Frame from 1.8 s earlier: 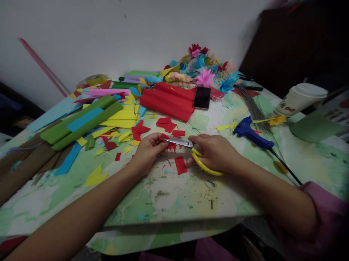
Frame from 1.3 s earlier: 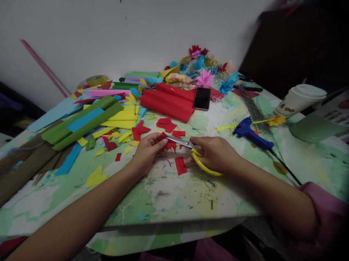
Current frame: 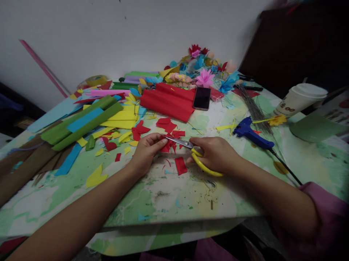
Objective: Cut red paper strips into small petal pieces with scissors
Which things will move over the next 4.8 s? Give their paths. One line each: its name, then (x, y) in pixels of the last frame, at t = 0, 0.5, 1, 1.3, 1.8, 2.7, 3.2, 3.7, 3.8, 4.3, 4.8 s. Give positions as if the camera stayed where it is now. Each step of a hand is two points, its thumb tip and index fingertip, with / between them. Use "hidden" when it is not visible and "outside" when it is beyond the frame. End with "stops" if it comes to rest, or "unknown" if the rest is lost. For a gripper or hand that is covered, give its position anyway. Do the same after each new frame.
scissors with yellow and red handles: (194, 151) (194, 151) (193, 151) (194, 150) (187, 157) (200, 150) (194, 152) stops
small red paper petal: (163, 137) (162, 136) (163, 137) (165, 137) (180, 158) (169, 142) (166, 143) stops
left hand: (170, 140)/(167, 140) (168, 139)/(165, 136) (168, 139)/(163, 135) (169, 140)/(165, 136) (184, 164)/(189, 151) (175, 146)/(168, 129) (170, 144)/(163, 125) stops
right hand: (186, 159)/(192, 148) (187, 157)/(192, 149) (185, 159)/(191, 147) (185, 157)/(190, 145) (183, 162)/(174, 147) (191, 158)/(192, 138) (189, 159)/(189, 142) (189, 160)/(190, 146) (189, 160)/(191, 147) (190, 159)/(193, 152) (189, 160)/(191, 149)

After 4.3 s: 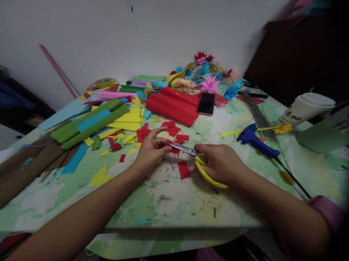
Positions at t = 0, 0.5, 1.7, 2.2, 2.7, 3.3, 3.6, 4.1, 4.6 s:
small red paper petal: (169, 146) (168, 148) (167, 140) (166, 139) (168, 143) stops
left hand: (174, 147)/(167, 128) (173, 148)/(167, 128) (171, 143)/(164, 125) (167, 139)/(159, 124) (170, 143)/(162, 124) stops

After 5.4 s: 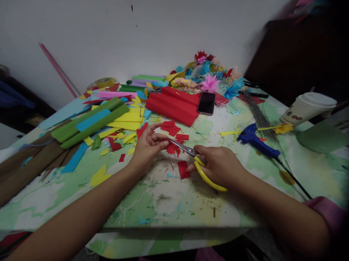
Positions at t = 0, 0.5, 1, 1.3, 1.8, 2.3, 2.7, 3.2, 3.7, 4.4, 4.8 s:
small red paper petal: (168, 142) (167, 140) (166, 139) (167, 142) (181, 157) (181, 158) (183, 157) (171, 146) (169, 146) (168, 144) (167, 142)
left hand: (170, 142)/(162, 124) (168, 140)/(159, 123) (168, 140)/(158, 122) (170, 143)/(160, 123) (185, 162)/(178, 131) (188, 165)/(177, 129) (186, 159)/(174, 129) (172, 144)/(162, 124) (170, 145)/(161, 123) (171, 145)/(161, 123) (170, 142)/(160, 123)
right hand: (192, 163)/(197, 157) (191, 165)/(197, 157) (191, 164)/(198, 157) (192, 164)/(197, 158) (187, 163)/(187, 150) (187, 167)/(182, 152) (186, 167)/(181, 154) (194, 160)/(197, 145) (189, 165)/(194, 152) (190, 165)/(195, 156) (190, 164)/(196, 157)

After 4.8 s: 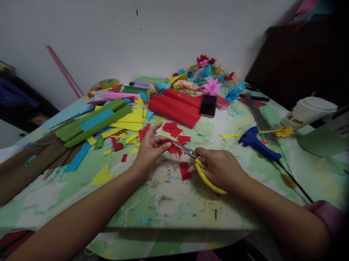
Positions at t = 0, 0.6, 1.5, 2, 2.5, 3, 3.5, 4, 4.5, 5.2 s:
scissors with yellow and red handles: (198, 159) (198, 159) (201, 155) (210, 141) (213, 145) stops
folded red paper strip: (176, 132) (176, 132) (176, 132) (176, 132) (176, 132) (176, 132) (176, 130) (174, 145) stops
left hand: (172, 143)/(162, 124) (171, 142)/(161, 123) (170, 140)/(161, 123) (147, 127)/(143, 114) (133, 121)/(132, 111) (140, 124)/(141, 112) (157, 134)/(161, 126) (172, 144)/(173, 138) (177, 148)/(176, 145) (175, 147)/(171, 141)
right hand: (192, 165)/(197, 159) (192, 164)/(199, 160) (196, 158)/(201, 153) (211, 145)/(214, 142) (205, 186)/(183, 163) unknown

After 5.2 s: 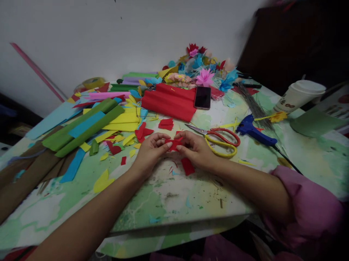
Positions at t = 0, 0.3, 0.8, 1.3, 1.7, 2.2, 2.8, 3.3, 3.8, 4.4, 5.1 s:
left hand: (175, 144)/(170, 138) (171, 142)/(167, 133) (173, 143)/(168, 132) (175, 145)/(170, 131) (178, 147)/(171, 131) (176, 146)/(170, 130) (178, 150)/(174, 133) (178, 150)/(177, 136) (175, 148)/(173, 133) (174, 141)/(173, 143) (175, 141)/(171, 144)
right hand: (178, 148)/(174, 141) (176, 153)/(169, 145) (174, 149)/(174, 151) (174, 144)/(180, 147) (176, 143)/(182, 146) (176, 144)/(180, 150) (176, 146)/(183, 156) (179, 146)/(184, 156) (179, 144)/(188, 154) (180, 144)/(187, 154) (180, 148)/(177, 140)

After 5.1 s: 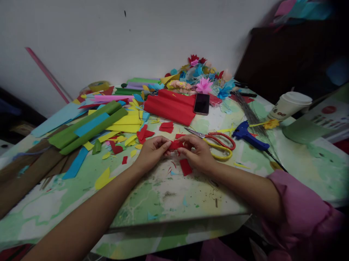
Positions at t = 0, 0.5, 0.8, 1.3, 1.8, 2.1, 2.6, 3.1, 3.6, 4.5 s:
left hand: (175, 142)/(171, 146) (176, 143)/(172, 146) (176, 143)/(172, 145) (177, 147)/(172, 145) (176, 149)/(173, 144) (176, 150)/(175, 145) (180, 154)/(177, 146) (179, 152)/(177, 147) (174, 145)/(171, 137) (176, 141)/(174, 146)
right hand: (179, 149)/(177, 142) (184, 148)/(179, 154) (179, 151)/(178, 150) (179, 148)/(179, 153) (186, 157)/(174, 147) (179, 150)/(177, 151) (179, 148)/(179, 150) (177, 150)/(177, 149) (187, 137)/(192, 145) (181, 145)/(183, 147)

